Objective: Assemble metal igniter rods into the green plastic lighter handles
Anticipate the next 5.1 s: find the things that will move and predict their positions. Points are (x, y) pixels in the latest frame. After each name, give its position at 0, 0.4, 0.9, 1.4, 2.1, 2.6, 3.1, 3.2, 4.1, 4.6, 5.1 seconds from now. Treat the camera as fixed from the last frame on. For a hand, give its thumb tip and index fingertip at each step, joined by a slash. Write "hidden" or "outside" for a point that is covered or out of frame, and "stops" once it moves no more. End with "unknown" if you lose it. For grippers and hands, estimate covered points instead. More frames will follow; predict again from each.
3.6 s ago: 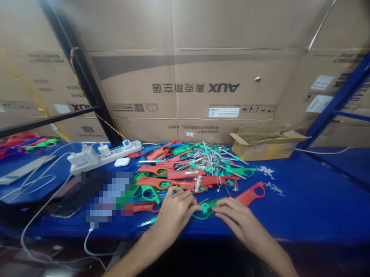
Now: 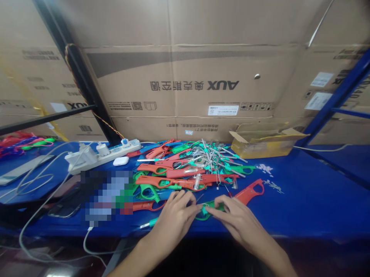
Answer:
metal igniter rod with teal collar: (165, 219) (168, 217) (165, 212) (165, 211) (166, 210) (166, 210) (172, 209) stops
left hand: (199, 209)/(204, 209) (190, 219)/(194, 205) (185, 207)/(191, 205) (184, 209)/(192, 207) (186, 208)/(190, 207) (186, 208)/(191, 207) (182, 211)/(184, 201) (179, 210)/(181, 204) (182, 210)/(181, 212) (184, 211)/(186, 210) (181, 207)/(186, 206)
right hand: (217, 215)/(203, 209) (217, 216)/(204, 212) (209, 214)/(203, 205) (210, 215)/(203, 207) (209, 215)/(204, 210) (210, 214)/(203, 209) (210, 214)/(205, 210) (209, 215)/(205, 210) (191, 208)/(190, 211) (192, 208)/(190, 212) (190, 214)/(187, 209)

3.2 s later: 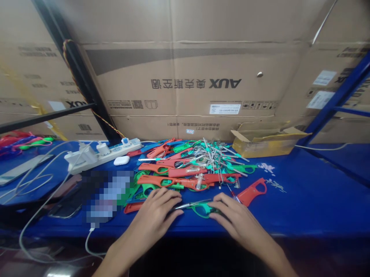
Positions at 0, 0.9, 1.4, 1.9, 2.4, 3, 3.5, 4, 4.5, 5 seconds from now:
green lighter handle base shell: (211, 207) (215, 210) (216, 210) (217, 210) (217, 206) (218, 207) (216, 208) (215, 207) (209, 204) (207, 197)
metal igniter rod with teal collar: (173, 209) (173, 211) (174, 211) (172, 211) (171, 212) (171, 211) (171, 212) (170, 210) (164, 211) (165, 209)
teal plastic trigger: (206, 208) hidden hidden hidden hidden hidden (208, 208) (207, 208) (201, 205) (199, 200)
left hand: (182, 210)/(184, 204) (185, 209)/(183, 211) (187, 211)/(188, 210) (184, 207)/(189, 205) (182, 209)/(189, 208) (183, 210)/(194, 205) (178, 210)/(196, 205) (182, 210)/(193, 209) (186, 207)/(189, 208) (190, 204)/(192, 198)
right hand: (212, 215)/(208, 210) (194, 208)/(193, 210) (194, 207)/(193, 212) (193, 213)/(190, 209) (192, 217)/(190, 209) (201, 220)/(195, 203) (215, 220)/(209, 209) (214, 219)/(209, 209) (215, 220)/(206, 204) (257, 172)/(254, 170)

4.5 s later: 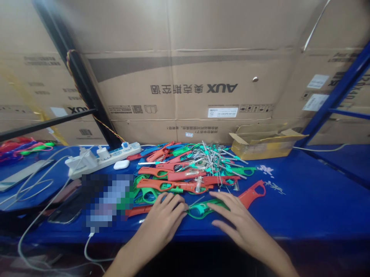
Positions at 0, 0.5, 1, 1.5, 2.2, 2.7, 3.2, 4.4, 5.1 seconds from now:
green lighter handle base shell: (208, 208) (206, 200) stops
clear plastic gas tank: (199, 185) (199, 185) (198, 182) (198, 180) (192, 151) (196, 156) (197, 157) (197, 158) (199, 156)
left hand: (185, 211)/(188, 212) (189, 208)/(191, 201) (207, 185)/(202, 176) (201, 188)/(202, 178) (195, 155)/(197, 152) (194, 161)/(195, 157) (194, 160)/(197, 158) (195, 158)/(197, 159) (195, 158)/(200, 154)
right hand: (214, 224)/(205, 208) (256, 175)/(253, 172) (256, 169)/(258, 168) (253, 168)/(261, 169) (206, 146)/(206, 147) (203, 150)/(203, 152) (200, 153)/(201, 157) (199, 156)/(199, 162) (197, 158)/(194, 151)

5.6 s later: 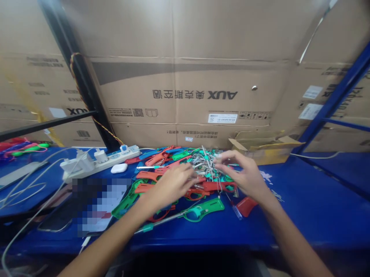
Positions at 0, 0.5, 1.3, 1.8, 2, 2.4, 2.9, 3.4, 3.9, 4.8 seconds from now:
green lighter handle base shell: (204, 209) (207, 213) (212, 223) stops
clear plastic gas tank: (219, 161) (219, 223) (222, 220) (223, 220) (223, 220) (223, 220) stops
left hand: (199, 180)/(197, 180) (202, 214)/(200, 201) (203, 212)/(206, 216) (204, 217)/(208, 219) (204, 217)/(208, 219) (204, 217)/(208, 220) (204, 217)/(208, 220) (204, 218)/(209, 221) stops
right hand: (216, 169)/(218, 167) (217, 231)/(213, 222) (219, 225)/(216, 220) (219, 223)/(216, 219) (219, 222)/(216, 219) (219, 224)/(216, 220) (219, 223)/(216, 220) (219, 224)/(215, 220) (218, 224)/(215, 222) (217, 225)/(214, 224)

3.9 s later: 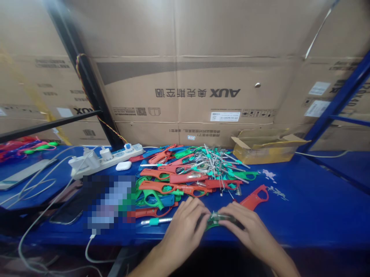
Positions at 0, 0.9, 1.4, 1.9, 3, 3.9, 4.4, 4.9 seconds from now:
green lighter handle base shell: (214, 221) (214, 221) (212, 221) (213, 221) (214, 222) (218, 215) stops
metal igniter rod with teal collar: (167, 220) (167, 220) (167, 220) (167, 222) (169, 217) (175, 214) stops
teal plastic trigger: hidden hidden (203, 221) (204, 221) (205, 220) (211, 215) stops
clear plastic gas tank: (223, 218) (222, 218) (221, 218) (222, 218) (222, 221) hidden hidden (229, 211)
left hand: (207, 215)/(210, 219) (208, 216)/(212, 220) (199, 229)/(201, 214) (204, 235)/(199, 219) (205, 232)/(200, 218) (195, 211)/(197, 213) stops
right hand: (220, 221)/(217, 219) (219, 222)/(216, 221) (221, 221)/(215, 217) (221, 220)/(215, 216) (219, 230)/(211, 218) (222, 221)/(215, 217) (220, 222)/(215, 217) (195, 176)/(188, 170)

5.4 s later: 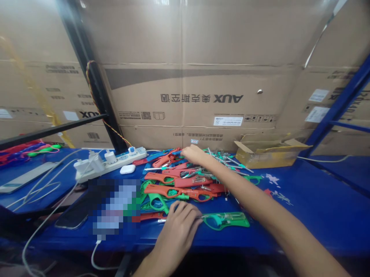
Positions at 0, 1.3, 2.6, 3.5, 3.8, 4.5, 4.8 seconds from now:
green lighter handle cover shell: (248, 178) (248, 178) hidden (213, 270) (213, 270) (197, 276) (235, 246)
green lighter handle shell: (188, 157) (215, 166) stops
left hand: (201, 218)/(203, 220) (202, 218)/(204, 220) (203, 220)/(205, 221) (204, 222)/(207, 213) stops
right hand: (179, 159)/(178, 154) (229, 163)/(229, 160) unknown

